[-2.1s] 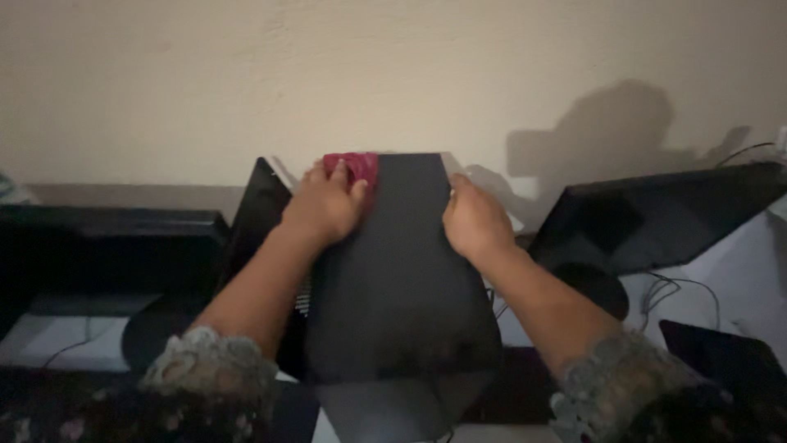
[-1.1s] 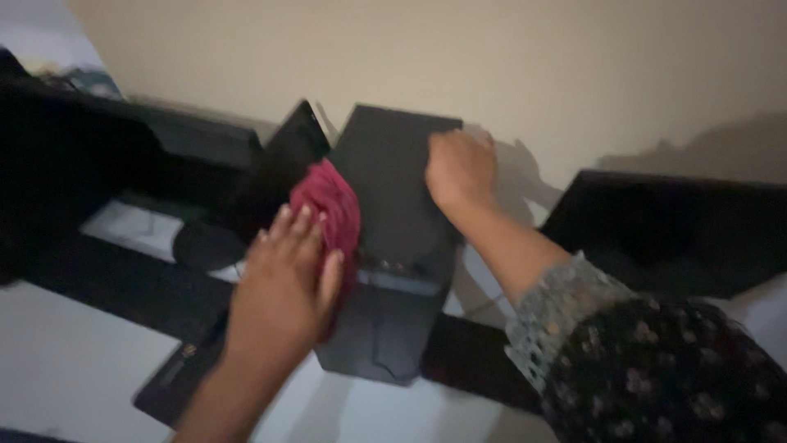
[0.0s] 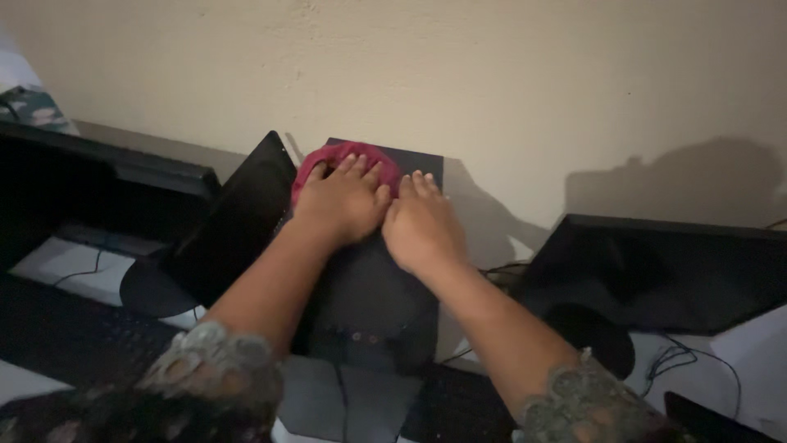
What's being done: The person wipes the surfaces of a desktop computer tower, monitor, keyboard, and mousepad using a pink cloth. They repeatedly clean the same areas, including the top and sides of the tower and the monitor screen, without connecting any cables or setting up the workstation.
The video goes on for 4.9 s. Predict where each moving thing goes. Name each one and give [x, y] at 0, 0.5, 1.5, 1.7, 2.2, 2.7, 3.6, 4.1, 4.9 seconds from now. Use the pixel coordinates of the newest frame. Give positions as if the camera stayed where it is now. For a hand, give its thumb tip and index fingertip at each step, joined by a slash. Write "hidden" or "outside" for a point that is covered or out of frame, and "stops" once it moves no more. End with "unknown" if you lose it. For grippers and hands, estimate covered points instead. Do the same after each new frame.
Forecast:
pink cloth: [346, 164] [327, 175] [239, 316] [279, 354] [199, 301] [208, 285] [267, 203] [299, 262] [315, 171]
left hand: [382, 188]/[374, 165] [371, 209]/[370, 181] [306, 379]/[295, 352] [344, 410]/[337, 377] [204, 316]/[182, 298] [338, 266]/[345, 266] [369, 165]/[370, 168] [347, 304]/[358, 293] [380, 209]/[377, 182]
right hand: [396, 200]/[410, 175] [394, 198]/[404, 172] [368, 187]/[387, 169] [369, 189]/[388, 171] [363, 190]/[385, 163] [343, 193]/[332, 172] [377, 132]/[377, 131] [382, 155]/[374, 151] [389, 155]/[382, 148]

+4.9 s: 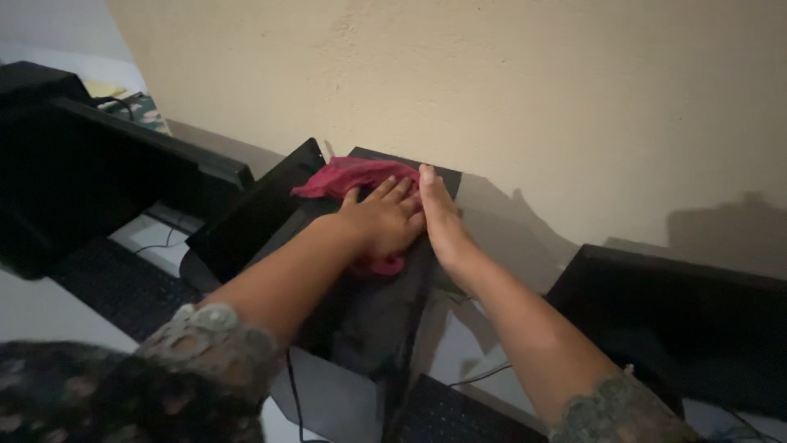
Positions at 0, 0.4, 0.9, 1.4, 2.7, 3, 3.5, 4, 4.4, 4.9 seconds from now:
pink cloth: [363, 185] [352, 183] [291, 236] [303, 341] outside outside [247, 325] [260, 370] [272, 417] [214, 334]
left hand: [418, 227]/[421, 200] [357, 198]/[356, 178] [299, 195]/[299, 197] [340, 209]/[326, 196] unknown
right hand: [430, 175]/[429, 169] [423, 193]/[428, 179] [491, 313]/[482, 279] outside unknown

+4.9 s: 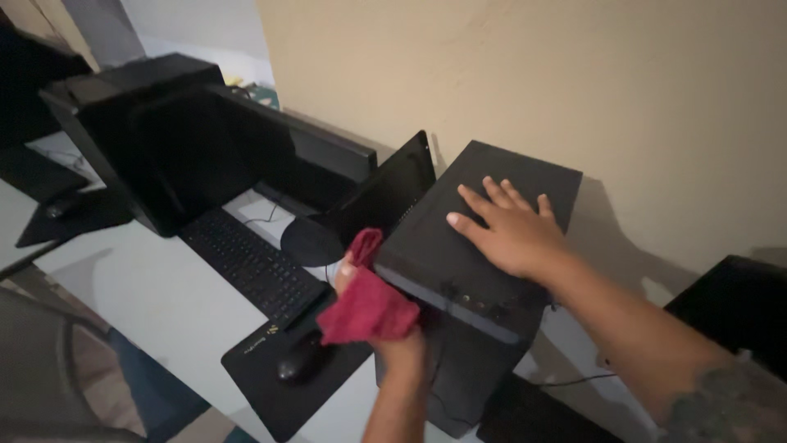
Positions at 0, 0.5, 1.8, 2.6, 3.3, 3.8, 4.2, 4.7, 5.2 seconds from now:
pink cloth: [366, 303] [345, 292] outside outside [119, 70] [177, 76] [180, 80] [170, 74] [100, 38]
black USB cable: hidden hidden hidden hidden [119, 81] [134, 82] [131, 86] [125, 41] [162, 34]
left hand: [361, 278]/[366, 258] [372, 233]/[366, 271] outside outside [119, 58]/[131, 31] [168, 61]/[188, 43] [170, 62]/[193, 47] [161, 60]/[187, 48] [99, 17]/[116, 12]
right hand: [453, 221]/[465, 187] [487, 223]/[493, 188] [173, 126]/[222, 53] [2, 61]/[65, 10] [94, 88]/[122, 82] [114, 96]/[131, 99] [117, 91]/[133, 94] [117, 30]/[131, 43] [152, 49]/[157, 55]

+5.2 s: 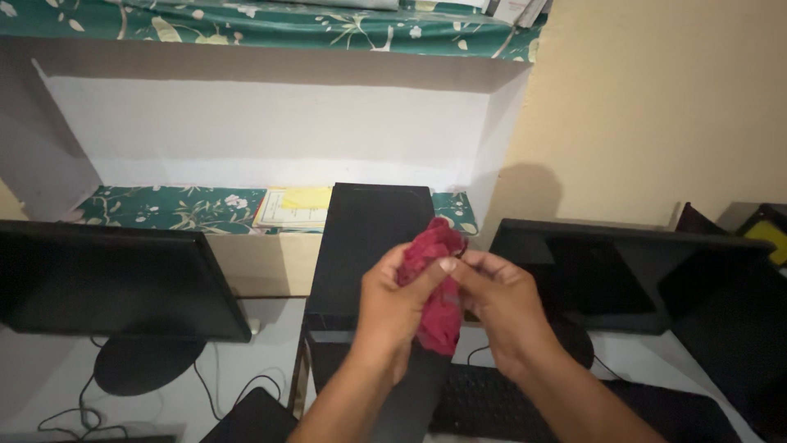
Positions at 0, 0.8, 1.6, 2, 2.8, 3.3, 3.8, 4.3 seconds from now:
pink cloth: [435, 283] [469, 275] [434, 198] [414, 251] [422, 306] [461, 301] [416, 299] [446, 299]
black USB cable: [462, 251] [495, 260] [490, 254] [487, 255] [490, 256] [486, 261] stops
left hand: [444, 262]/[439, 247] [477, 306]/[485, 278] [455, 210]/[439, 192] [443, 276]/[427, 246] [424, 354]/[438, 318] [483, 346]/[486, 319] [408, 335]/[428, 314] [425, 341]/[452, 314]
right hand: [455, 270]/[451, 273] [499, 254]/[491, 256] [488, 248]/[487, 251] [488, 244]/[485, 252] [497, 254]/[483, 254] [491, 252]/[478, 253] stops

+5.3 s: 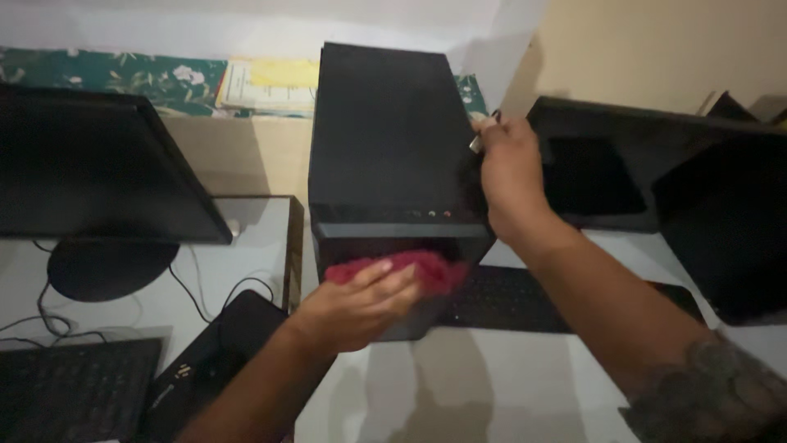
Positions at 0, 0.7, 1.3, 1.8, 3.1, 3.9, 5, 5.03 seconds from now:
pink cloth: [400, 271] [451, 293] [267, 238] [271, 116] [460, 294] [384, 276] [463, 287] [464, 286]
black USB cable: [482, 135] [485, 148] [452, 133] [426, 124] [470, 250] [422, 244] [495, 258] [496, 258]
black keyboard: [529, 300] [529, 300] [529, 300] [529, 300] [529, 300] [472, 273] [483, 292] [484, 292]
left hand: [392, 315]/[414, 290] [432, 329]/[466, 307] [261, 296]/[272, 268] [264, 132]/[275, 123] [464, 253]/[469, 268] [424, 267]/[420, 267] [485, 297]/[493, 270] [483, 297]/[492, 269]
right hand: [483, 121]/[475, 126] [493, 134]/[482, 141] [457, 114]/[447, 131] [428, 102]/[416, 118] [475, 262]/[473, 263] [494, 326]/[474, 262] [566, 324]/[593, 303] [567, 325]/[594, 304]

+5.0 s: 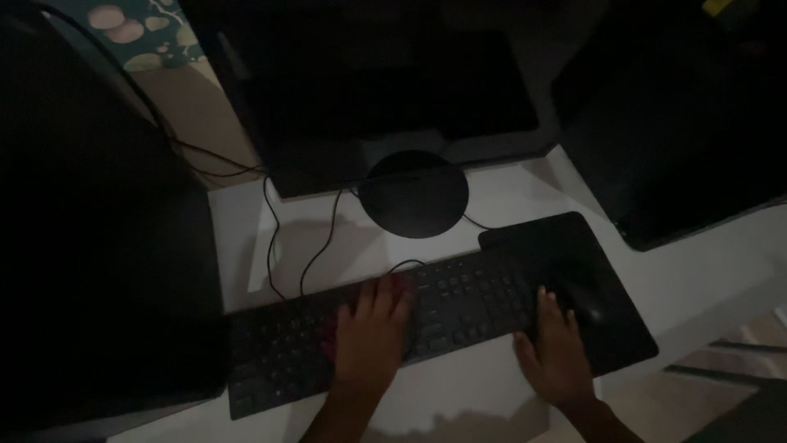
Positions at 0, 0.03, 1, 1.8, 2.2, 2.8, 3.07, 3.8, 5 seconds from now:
pink cloth: [363, 320] [365, 317] [375, 292] [353, 318] [379, 389] hidden hidden hidden hidden
black USB cable: [403, 263] [405, 263] [409, 261] [406, 261] [431, 308] hidden hidden hidden hidden
black keyboard: [387, 329] [389, 328] [392, 329] [392, 321] [446, 379] stops
left hand: [397, 326]/[402, 282] [395, 326]/[401, 281] [384, 321]/[393, 287] [358, 328]/[368, 306] [404, 331]/[383, 313] unknown
right hand: [515, 328]/[547, 288] [516, 329]/[547, 288] [531, 309]/[551, 268] [540, 281]/[545, 237] [603, 245]/[601, 170] unknown

